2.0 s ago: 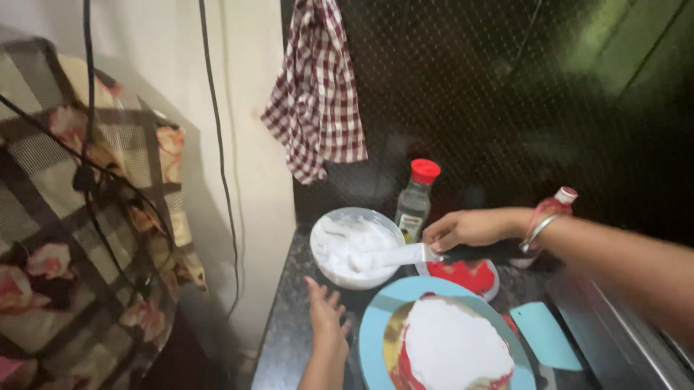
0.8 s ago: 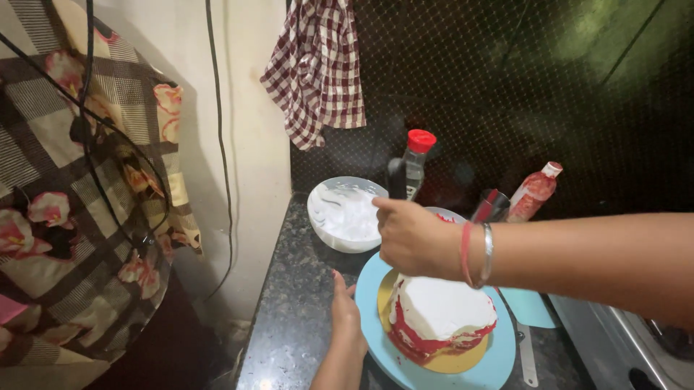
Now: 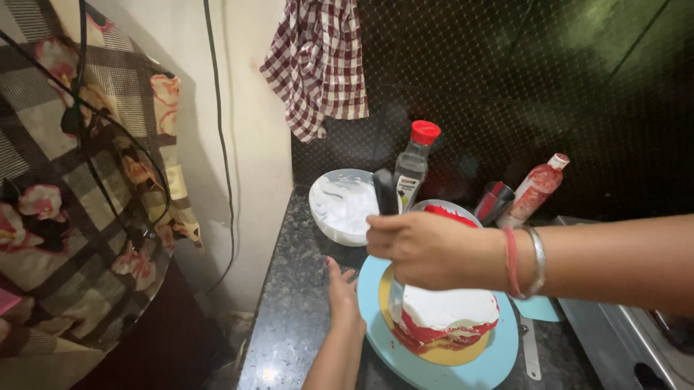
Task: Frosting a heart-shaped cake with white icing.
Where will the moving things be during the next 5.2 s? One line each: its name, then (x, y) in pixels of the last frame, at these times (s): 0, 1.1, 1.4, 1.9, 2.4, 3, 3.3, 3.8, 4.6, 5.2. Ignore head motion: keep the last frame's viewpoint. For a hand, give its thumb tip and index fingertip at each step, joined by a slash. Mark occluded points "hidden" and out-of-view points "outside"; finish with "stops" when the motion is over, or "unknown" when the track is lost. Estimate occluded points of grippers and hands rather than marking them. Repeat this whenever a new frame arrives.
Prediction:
icing spatula with black handle: (391, 244) (396, 193) (387, 202) (388, 207) (395, 194) (434, 200) (405, 212) (393, 229) (394, 241) (397, 217)
light blue cake turntable: (438, 320) (439, 275) (439, 275) (439, 275) (439, 275) (439, 275) (442, 315) (442, 317) (443, 325) (439, 319)
heart-shaped frosted red cake on gold board: (445, 307) (436, 286) (436, 286) (436, 286) (436, 286) (436, 286) (436, 300) (438, 305) (441, 313) (435, 309)
left hand: (328, 261)/(355, 270) (289, 181)/(300, 192) (293, 176)/(302, 191) (290, 179)/(297, 189) (287, 189)/(295, 200) (330, 263)/(350, 276) (333, 264)/(351, 278) (336, 264)/(354, 277) (337, 257)/(356, 267) (341, 265)/(357, 278)
right hand: (415, 273)/(421, 257) (389, 196)/(390, 197) (376, 202)/(380, 202) (384, 203)/(378, 205) (394, 192)/(387, 199) (447, 217)/(426, 226) (405, 226)/(416, 221) (406, 258)/(419, 251) (414, 267)/(424, 260) (409, 244)/(419, 236)

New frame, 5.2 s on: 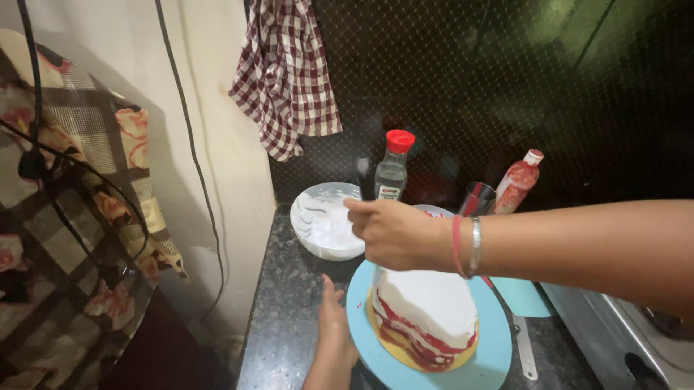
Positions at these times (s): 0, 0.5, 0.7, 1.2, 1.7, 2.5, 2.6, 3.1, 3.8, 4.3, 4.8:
icing spatula with black handle: (370, 227) (396, 210) (383, 220) (369, 226) (411, 187) (373, 204) (366, 211) (397, 211) (381, 240) (383, 232) (388, 236)
light blue cake turntable: (428, 325) (430, 316) (429, 323) (427, 317) (426, 299) (426, 299) (426, 299) (426, 299) (425, 317) stops
heart-shaped frosted red cake on gold board: (425, 313) (427, 305) (426, 309) (427, 301) (430, 291) (430, 291) (430, 291) (430, 291) (427, 304) stops
left hand: (323, 280)/(343, 291) (326, 290)/(343, 305) (320, 279)/(340, 287) (321, 275)/(339, 284) (301, 246)/(313, 242) (288, 210)/(310, 209) (287, 208)/(304, 215) (286, 238)/(295, 255) (318, 271)/(338, 281) stops
right hand: (385, 255)/(395, 245) (392, 225)/(403, 222) (384, 241)/(397, 236) (394, 254)/(400, 242) (415, 183)/(413, 184) (374, 212)/(371, 210) (366, 219)/(366, 218) (399, 220)/(393, 220) (406, 255)/(410, 241) (399, 251)/(404, 235) (407, 259)/(419, 247)

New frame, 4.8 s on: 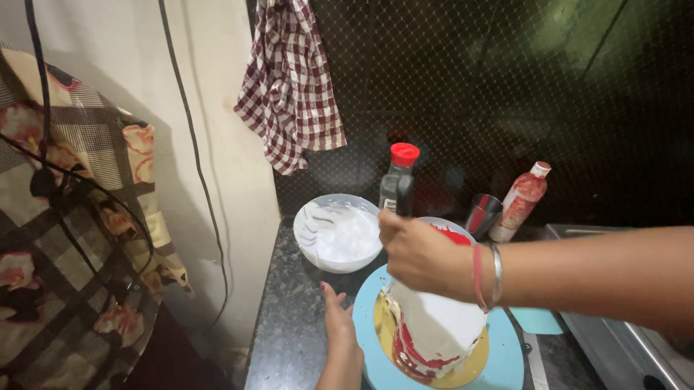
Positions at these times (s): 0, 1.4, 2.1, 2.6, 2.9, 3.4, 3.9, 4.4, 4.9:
icing spatula with black handle: (397, 249) (402, 210) (432, 222) (454, 236) (424, 256) (404, 266) (411, 281) (441, 238) (467, 228)
light blue cake turntable: (437, 336) (444, 298) (444, 298) (450, 335) (449, 348) (448, 350) (450, 350) (451, 341) (444, 335)
heart-shaped frosted red cake on gold board: (437, 323) (451, 289) (451, 289) (449, 313) (448, 326) (448, 331) (448, 332) (451, 316) (444, 313)
left hand: (323, 286)/(344, 295) (326, 252)/(302, 244) (326, 264)/(316, 276) (341, 288)/(371, 300) (342, 299)/(377, 307) (339, 296)/(376, 303) (343, 294)/(380, 303) (348, 294)/(352, 293) (380, 306)/(377, 295)
right hand: (418, 273)/(429, 260) (403, 209)/(413, 209) (432, 221)/(432, 231) (472, 239)/(446, 254) (427, 262)/(437, 259) (418, 298)/(430, 291) (438, 311)/(445, 293) (445, 258)/(452, 255) (466, 231)/(463, 232)

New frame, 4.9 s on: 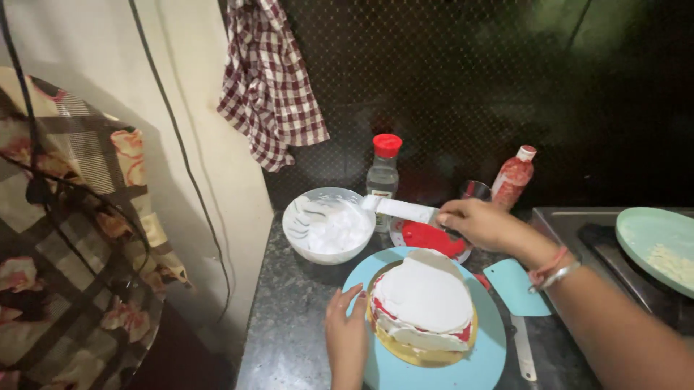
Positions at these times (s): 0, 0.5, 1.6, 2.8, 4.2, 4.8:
icing spatula with black handle: (445, 218) (479, 260) (493, 283) (492, 279) (502, 291) (453, 229)
left hand: (362, 299)/(360, 288) (369, 300)/(365, 290) (363, 273)/(377, 280) (360, 292)/(376, 293) (361, 306)/(375, 310) (316, 244)/(319, 240)
right hand: (444, 221)/(441, 222) (472, 286)/(466, 270) (488, 310)/(478, 294) (484, 295)/(471, 284) (488, 294)/(477, 287) (447, 246)/(438, 235)

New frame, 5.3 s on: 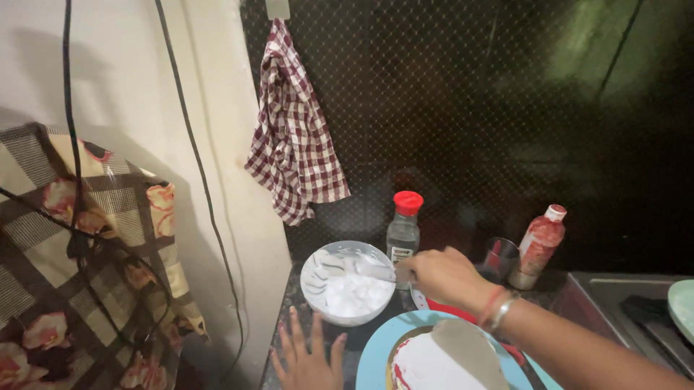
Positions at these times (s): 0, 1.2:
left hand: (343, 338)/(315, 311) (309, 331)/(318, 333)
right hand: (411, 282)/(400, 274) (410, 284)/(412, 292)

